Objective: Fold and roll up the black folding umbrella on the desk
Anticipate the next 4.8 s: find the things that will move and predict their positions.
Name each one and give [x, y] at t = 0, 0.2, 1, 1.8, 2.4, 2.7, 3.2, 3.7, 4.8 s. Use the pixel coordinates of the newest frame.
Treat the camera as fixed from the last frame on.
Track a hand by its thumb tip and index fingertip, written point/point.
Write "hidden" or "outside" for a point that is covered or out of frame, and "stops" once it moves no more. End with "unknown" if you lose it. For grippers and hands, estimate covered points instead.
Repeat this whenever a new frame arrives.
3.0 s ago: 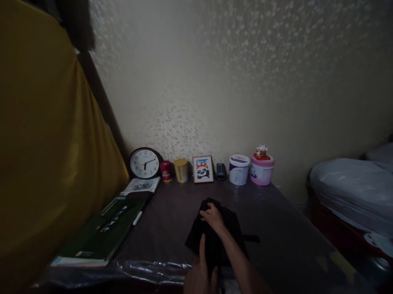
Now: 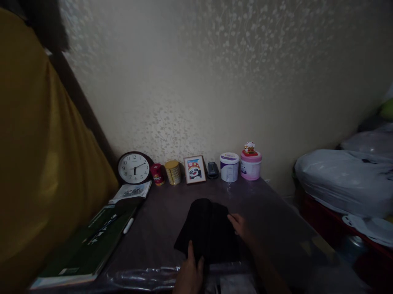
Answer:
left hand: [199, 257]/[190, 241] [199, 257]/[189, 242] [199, 258]/[189, 242] [199, 261]/[190, 243] [199, 269]/[198, 237] [200, 268]/[196, 239] [198, 264]/[191, 241] [197, 269]/[197, 257] [200, 264]/[189, 242]
right hand: [229, 215]/[227, 218] [225, 216]/[224, 220] [220, 207]/[222, 215] [191, 207]/[193, 203] [189, 209]/[189, 206] [193, 223]/[189, 226] [201, 199]/[199, 193] [176, 247]/[179, 253] [227, 209]/[224, 209]

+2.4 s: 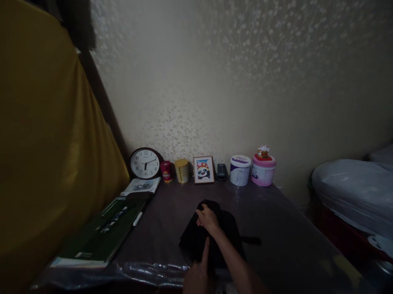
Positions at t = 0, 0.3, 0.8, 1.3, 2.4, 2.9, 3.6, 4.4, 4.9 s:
left hand: [206, 273]/[206, 240] [207, 272]/[204, 241] [205, 267]/[198, 242] [204, 273]/[204, 259] [207, 267]/[196, 243] [204, 272]/[199, 242] [204, 268]/[196, 242] [205, 266]/[195, 241] [204, 267]/[194, 245]
right hand: [198, 210]/[197, 207] [203, 225]/[198, 227] [210, 200]/[208, 195] [184, 247]/[186, 253] [237, 214]/[233, 213] [221, 235]/[218, 230] [237, 228]/[235, 227] [211, 206]/[210, 206] [199, 210]/[202, 205]

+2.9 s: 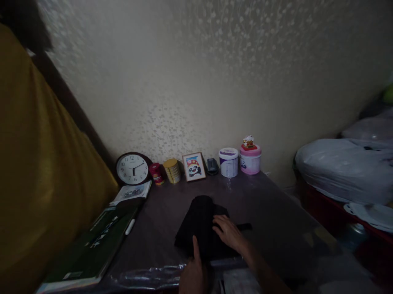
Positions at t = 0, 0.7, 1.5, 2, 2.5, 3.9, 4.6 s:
right hand: [215, 228]/[211, 224] [229, 218]/[227, 218] [202, 202]/[201, 201] [192, 207]/[194, 201] [188, 215]/[185, 214] [191, 206]/[188, 206] [212, 215]/[208, 214]

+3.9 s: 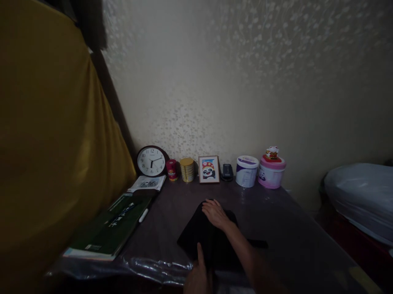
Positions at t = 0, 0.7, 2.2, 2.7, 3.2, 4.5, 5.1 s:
right hand: [204, 209]/[201, 209] [226, 223]/[221, 222] [228, 209]/[224, 211] [229, 212]/[226, 213] [235, 214]/[235, 220] [202, 207]/[204, 202] [198, 215]/[194, 214]

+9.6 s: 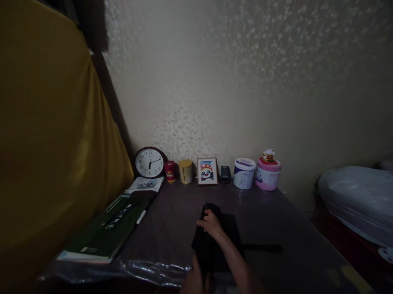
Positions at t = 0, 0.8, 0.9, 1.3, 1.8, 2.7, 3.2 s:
left hand: [204, 273]/[194, 253] [203, 276]/[201, 244] [204, 275]/[199, 244] [205, 276]/[197, 247] stops
right hand: [198, 222]/[202, 212] [197, 226]/[194, 225] [199, 229]/[195, 231] [205, 211]/[201, 210] [195, 239]/[190, 245] [231, 229]/[230, 230] [207, 216]/[208, 211]

